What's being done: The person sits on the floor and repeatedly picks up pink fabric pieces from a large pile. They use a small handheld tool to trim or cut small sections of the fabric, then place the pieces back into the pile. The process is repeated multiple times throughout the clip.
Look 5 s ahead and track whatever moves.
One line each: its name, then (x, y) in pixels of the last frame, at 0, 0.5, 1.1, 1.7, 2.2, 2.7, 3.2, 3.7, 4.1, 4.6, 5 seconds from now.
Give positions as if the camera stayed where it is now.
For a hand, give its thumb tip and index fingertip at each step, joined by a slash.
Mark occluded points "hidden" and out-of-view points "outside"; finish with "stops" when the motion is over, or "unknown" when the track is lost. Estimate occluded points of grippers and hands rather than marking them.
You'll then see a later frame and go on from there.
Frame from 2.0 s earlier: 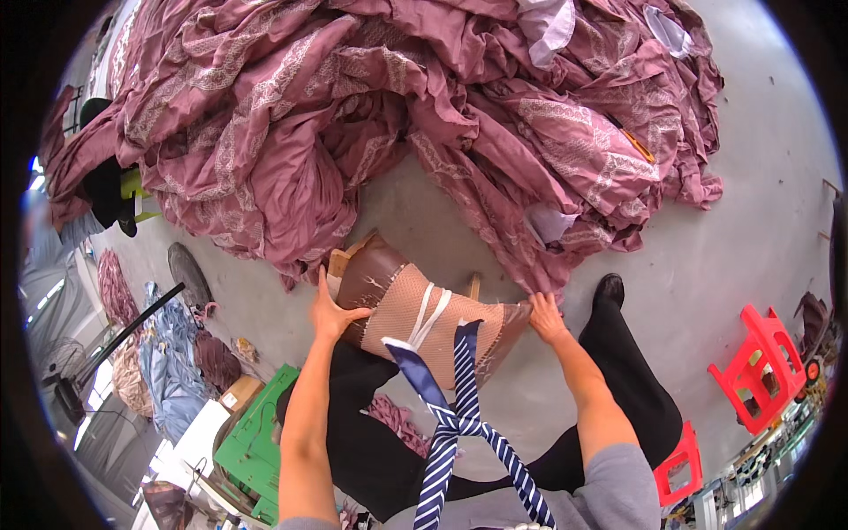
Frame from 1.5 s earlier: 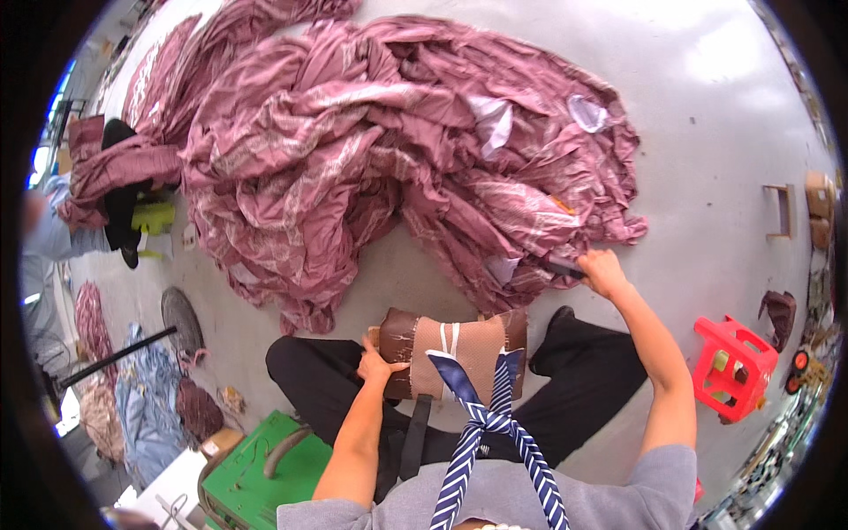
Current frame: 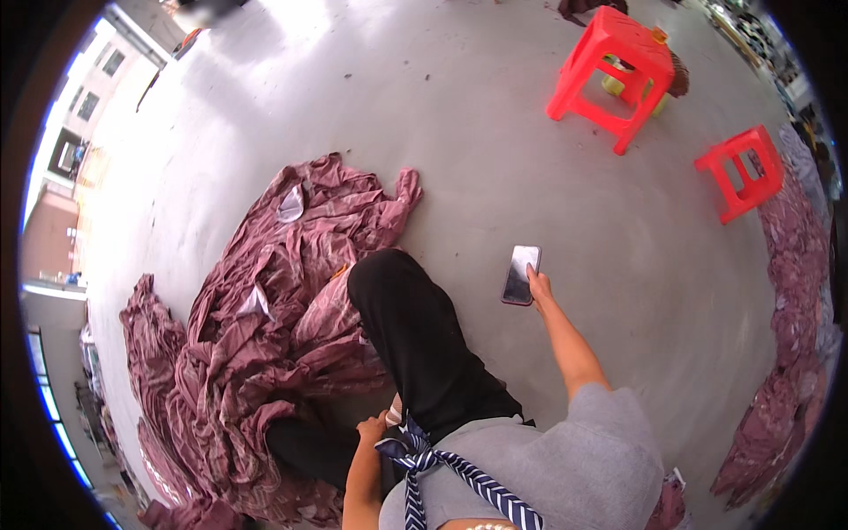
brown padded low stool: (395, 413) (397, 402) (415, 367) hidden hidden hidden (424, 375) (424, 375) (424, 375) (424, 375) hidden
black smartphone: (521, 274) (557, 263) (604, 151) (654, 55) (650, 51) (648, 46) (648, 46) hidden hidden hidden hidden
orange-handled thread snips: (341, 272) (341, 272) (341, 272) (341, 272) (341, 272) (341, 272) (341, 272) (341, 272) (354, 265) (306, 284) (261, 302)
pink patterned garment: (258, 325) (258, 325) (258, 325) (258, 325) (258, 325) (258, 325) (258, 325) (258, 325) (258, 325) (274, 321) (255, 362)
left hand: (385, 422)/(386, 410) (389, 408)/(386, 401) (390, 384)/(386, 379) (367, 312)/(362, 310) (377, 307)/(370, 306) (402, 380)/(396, 377) (403, 405)/(408, 379) (396, 387)/(384, 363) (355, 377)/(343, 362) (255, 324)/(255, 322) (219, 362)/(217, 356)
right hand: (525, 264)/(524, 279) (568, 259)/(556, 264) (618, 150)/(604, 148) (652, 48)/(648, 54) (645, 43)/(644, 62) (631, 49)/(630, 57) (436, 145)/(438, 152) (320, 254)/(320, 253) (355, 264)/(357, 260) (341, 251)/(348, 249) (258, 320)/(263, 315)

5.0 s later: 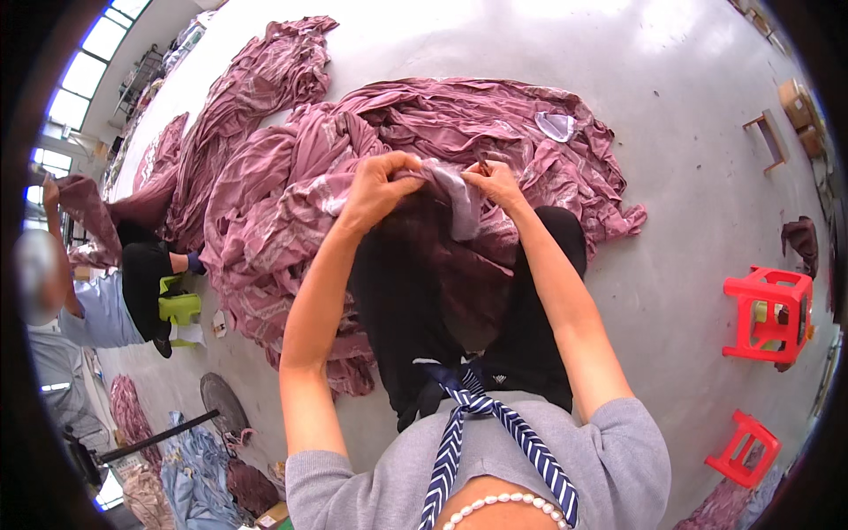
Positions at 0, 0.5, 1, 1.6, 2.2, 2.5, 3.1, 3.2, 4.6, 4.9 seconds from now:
orange-handled thread snips: (482, 168) (566, 113) (506, 196) (498, 185) (496, 223) (482, 300) (447, 301) (445, 299) (492, 274) (481, 277)
pink patterned garment: (437, 212) (421, 195) (421, 280) (420, 286) (424, 272) (429, 283) (419, 275) (418, 275) (419, 277) (433, 267)
left hand: (420, 181)/(422, 173) (319, 237)/(313, 234) (368, 354)/(368, 345) (363, 344)/(362, 335) (437, 324)/(433, 312) (423, 305)/(418, 295) (410, 297)/(408, 273) (410, 297)/(408, 273) (407, 307)/(403, 277) (392, 317)/(395, 294)
right hand: (462, 177)/(465, 176) (502, 131)/(493, 135) (485, 197)/(509, 199) (473, 191)/(488, 197) (494, 228)/(493, 215) (475, 300)/(477, 274) (450, 311)/(460, 293) (448, 310)/(458, 292) (473, 269)/(477, 262) (509, 217)/(521, 226)

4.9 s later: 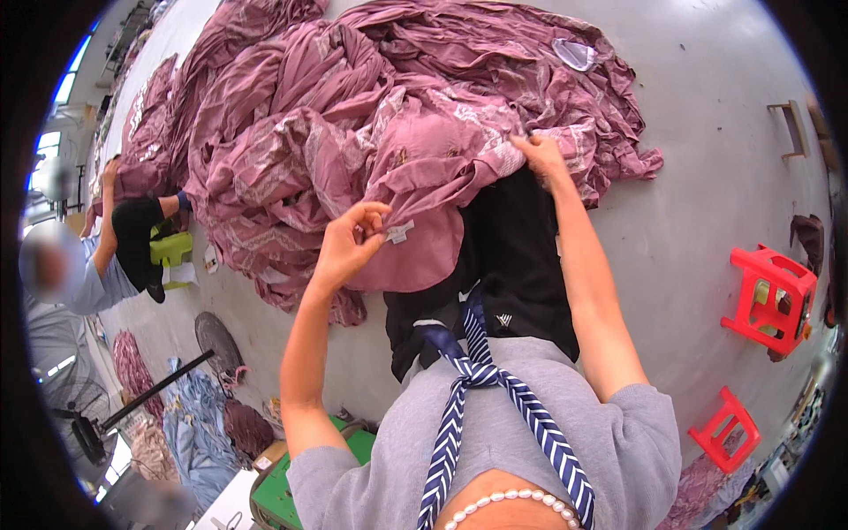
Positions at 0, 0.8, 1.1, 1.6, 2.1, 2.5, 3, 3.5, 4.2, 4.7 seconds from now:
orange-handled thread snips: (484, 196) (460, 201) (545, 161) (457, 214) (433, 248) (443, 250) (471, 166) (448, 164) (466, 144) (562, 87)
pink patterned garment: (431, 185) (422, 190) (458, 163) (430, 191) (425, 186) (419, 192) (420, 188) (421, 195) (428, 205) (436, 190)
left hand: (383, 240)/(386, 213) (481, 135)/(471, 125) (464, 214)/(438, 202) (420, 162)/(414, 135) (432, 168)/(432, 141) (399, 179)/(404, 161) (403, 172)/(395, 150) (419, 179)/(412, 152) (413, 179)/(422, 163) (401, 168)/(392, 112)
right hand: (515, 137)/(528, 149) (469, 207)/(469, 184) (531, 153)/(527, 166) (461, 212)/(464, 205) (444, 238)/(448, 229) (451, 237)/(454, 228) (470, 177)/(487, 157) (453, 175)/(474, 168) (437, 150)/(421, 130) (504, 100)/(500, 85)

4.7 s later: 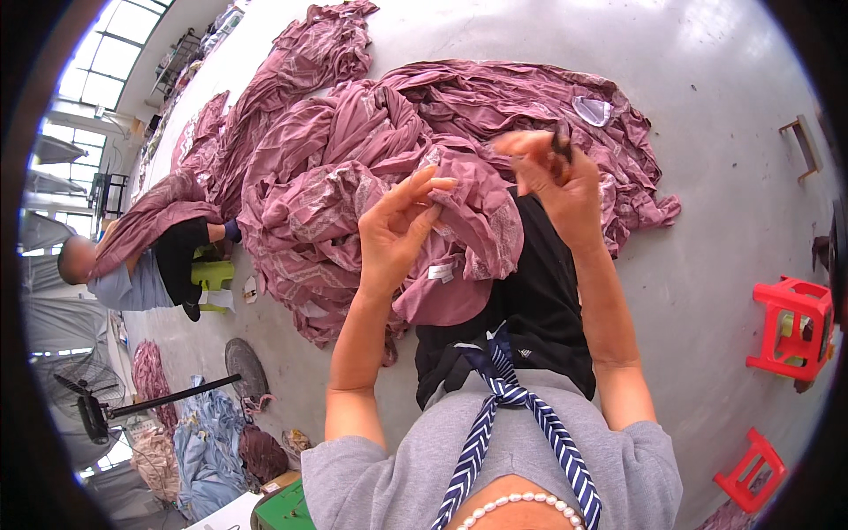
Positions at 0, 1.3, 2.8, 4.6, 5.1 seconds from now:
orange-handled thread snips: (560, 146) (598, 180) (544, 183) hidden (451, 260)
pink patterned garment: (464, 232) (476, 232) (483, 230) (437, 230) (476, 244)
left hand: (437, 213)/(431, 168) (493, 206)/(481, 194) (475, 208)/(456, 205) (473, 263)/(469, 257) (360, 252)/(345, 243)
right hand: (516, 159)/(512, 146) (560, 176)/(567, 165) (549, 190)/(555, 177) (477, 262)/(470, 236) (460, 256)/(443, 251)

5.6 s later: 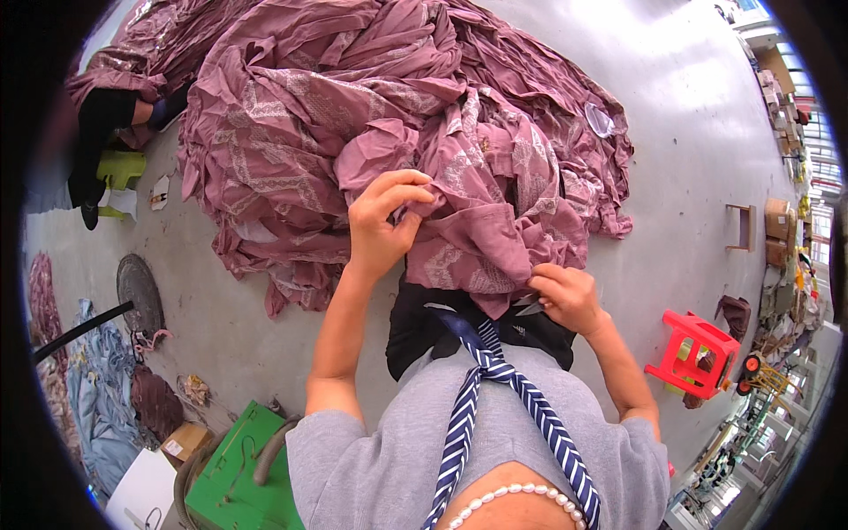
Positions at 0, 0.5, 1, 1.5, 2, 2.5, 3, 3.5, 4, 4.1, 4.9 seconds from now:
orange-handled thread snips: (530, 303) (588, 175) (603, 145) (595, 140) (583, 158) (650, 194) hidden hidden hidden (561, 180) (607, 203)
pink patterned garment: (484, 238) (485, 227) (489, 210) (481, 202) (475, 202) (328, 42) (290, 124) stops
second pink patterned garment: hidden hidden hidden hidden hidden (594, 207) (540, 199) (581, 141) (491, 152) (480, 164) (528, 180)
left hand: (421, 207)/(426, 196) (452, 216)/(460, 216) (501, 170)/(492, 168) (487, 173)/(470, 123) (516, 224)/(528, 156) (339, 28)/(340, 4) (186, 265)/(186, 267) (513, 173)/(502, 136) (452, 171)/(444, 149) (442, 188)/(435, 160) (566, 218)/(573, 190)
right hand: (545, 290)/(538, 279) (553, 184)/(555, 183) (586, 145)/(584, 155) (578, 133)/(577, 144) (573, 145)/(573, 153) (642, 188)/(630, 193) (560, 204)/(568, 201) (564, 127)/(567, 131) (550, 165)/(559, 151) (546, 192)/(547, 188) (588, 210)/(584, 206)

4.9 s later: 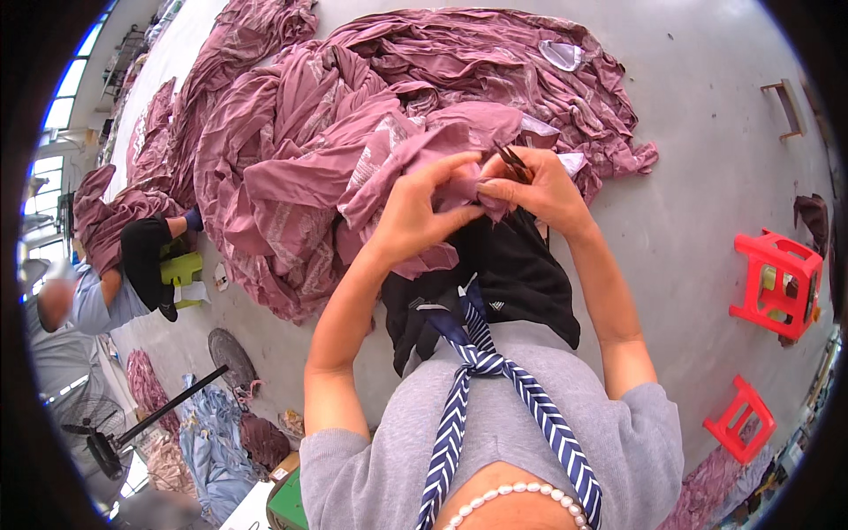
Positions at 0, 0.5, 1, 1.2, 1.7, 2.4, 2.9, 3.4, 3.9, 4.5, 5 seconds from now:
orange-handled thread snips: (514, 164) (471, 145) (425, 135) (405, 150) (415, 147) (428, 147) (438, 186) (459, 140) (462, 139) (466, 156) (450, 159)
second pink patterned garment: (431, 179) (412, 188) (394, 199) (396, 212) (401, 193) (405, 188) (401, 194) (407, 189) (420, 182) stops
left hand: (469, 204)/(467, 170) (395, 186)/(393, 157) (364, 198)/(355, 187) (369, 209)/(354, 192) (363, 204)/(354, 195) (367, 200)/(362, 199) (365, 188)/(352, 194) (387, 213)/(375, 197) (385, 183)/(389, 174) (378, 161)/(386, 156) (383, 162)/(395, 157)
right hand: (487, 185)/(486, 181) (432, 173)/(431, 145) (382, 159)/(394, 163) (370, 178)/(380, 172) (421, 155)/(423, 142) (437, 152)/(442, 139) (418, 194)/(418, 179) (430, 158)/(434, 164) (436, 151)/(439, 157) (448, 159)/(459, 147) (456, 165)/(465, 150)

